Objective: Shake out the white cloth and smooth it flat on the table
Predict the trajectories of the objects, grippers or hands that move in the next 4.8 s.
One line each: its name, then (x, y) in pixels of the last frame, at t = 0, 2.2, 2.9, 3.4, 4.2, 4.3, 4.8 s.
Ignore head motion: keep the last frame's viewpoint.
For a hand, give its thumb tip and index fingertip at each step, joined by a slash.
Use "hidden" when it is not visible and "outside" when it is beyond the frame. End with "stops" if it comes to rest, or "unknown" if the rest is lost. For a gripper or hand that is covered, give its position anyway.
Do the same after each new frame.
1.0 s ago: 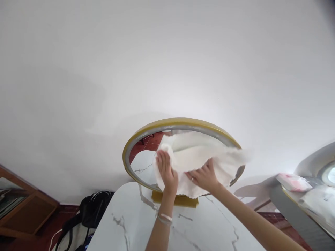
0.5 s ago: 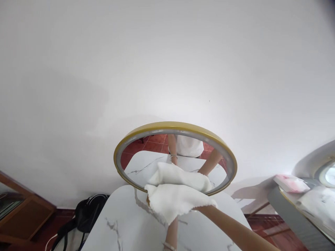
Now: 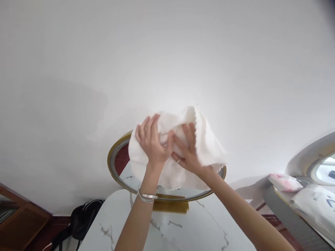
white cloth: (175, 148) (195, 222) (199, 230) outside outside outside outside
left hand: (170, 132)/(159, 120) (178, 219)/(179, 215) (176, 228)/(171, 221) (168, 234)/(167, 233) (163, 247)/(159, 249) outside outside
right hand: (175, 152)/(177, 139) (196, 215)/(197, 213) (232, 240)/(219, 224) outside/(257, 248) outside outside outside

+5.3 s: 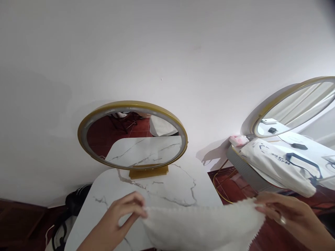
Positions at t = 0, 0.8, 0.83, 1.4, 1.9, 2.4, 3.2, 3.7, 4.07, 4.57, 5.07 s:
white cloth: (202, 227) (187, 199) (187, 198) (185, 189) (188, 190) (188, 183) (190, 193) (190, 182) (193, 196) (187, 202) (184, 203)
left hand: (143, 211)/(144, 223) (174, 189)/(172, 177) (174, 188)/(171, 177) (170, 166)/(168, 165) (172, 179)/(174, 169) (184, 163)/(182, 157) unknown
right hand: (256, 209)/(253, 206) (190, 183)/(189, 174) (188, 186)/(186, 176) (178, 167)/(178, 162) (182, 176)/(181, 167) (188, 162)/(187, 156) (208, 205)/(203, 189) (198, 175)/(197, 166) (198, 200)/(201, 185) unknown

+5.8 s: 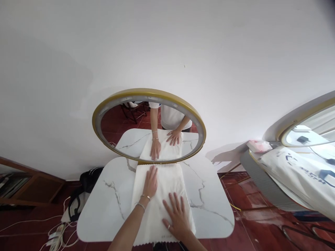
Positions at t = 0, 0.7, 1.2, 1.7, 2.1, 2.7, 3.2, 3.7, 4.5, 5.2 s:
white cloth: (161, 199) (161, 200) (132, 202) (127, 199) (129, 185) (124, 197) (123, 186) (112, 210) (152, 203) (152, 200)
left hand: (156, 178)/(158, 168) (172, 181)/(173, 169) (146, 182)/(147, 171) (127, 179)/(126, 170) (126, 165)/(126, 158) (121, 180)/(120, 172) (122, 170)/(120, 163) (100, 219)/(98, 207) (143, 204)/(144, 191) (142, 207)/(142, 195)
right hand: (164, 219)/(164, 200) (164, 220)/(163, 201) (133, 223)/(133, 204) (137, 181)/(137, 170) (132, 165)/(136, 158) (130, 178)/(130, 170) (126, 176)/(129, 166) (102, 230)/(103, 209) (148, 215)/(147, 200) (148, 219)/(146, 204)

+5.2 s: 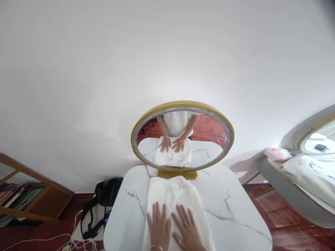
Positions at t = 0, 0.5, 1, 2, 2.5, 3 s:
white cloth: (176, 211) (184, 205) (188, 198) (181, 128) (164, 143) (167, 158)
left hand: (165, 219)/(165, 205) (165, 185)/(164, 180) (180, 185)/(186, 188) (161, 108)/(166, 104) (142, 146)/(132, 139) (154, 153)/(153, 145)

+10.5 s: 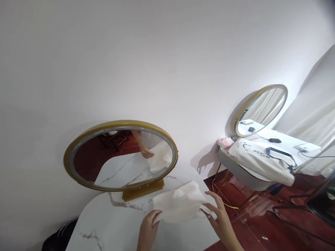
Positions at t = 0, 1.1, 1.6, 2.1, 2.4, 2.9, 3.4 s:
white cloth: (180, 203) (190, 211) (189, 188) (196, 206) (198, 216) (189, 211) (188, 202)
left hand: (159, 217)/(162, 212) (160, 192)/(160, 198) (150, 187)/(152, 183) (149, 211)/(148, 214) (159, 187)/(164, 188) (172, 195)/(172, 186) (168, 181)/(166, 178)
right hand: (206, 209)/(201, 206) (207, 183)/(207, 187) (222, 169)/(221, 172) (241, 186)/(239, 180) (208, 173)/(208, 173) (183, 193)/(178, 184) (172, 180)/(172, 173)

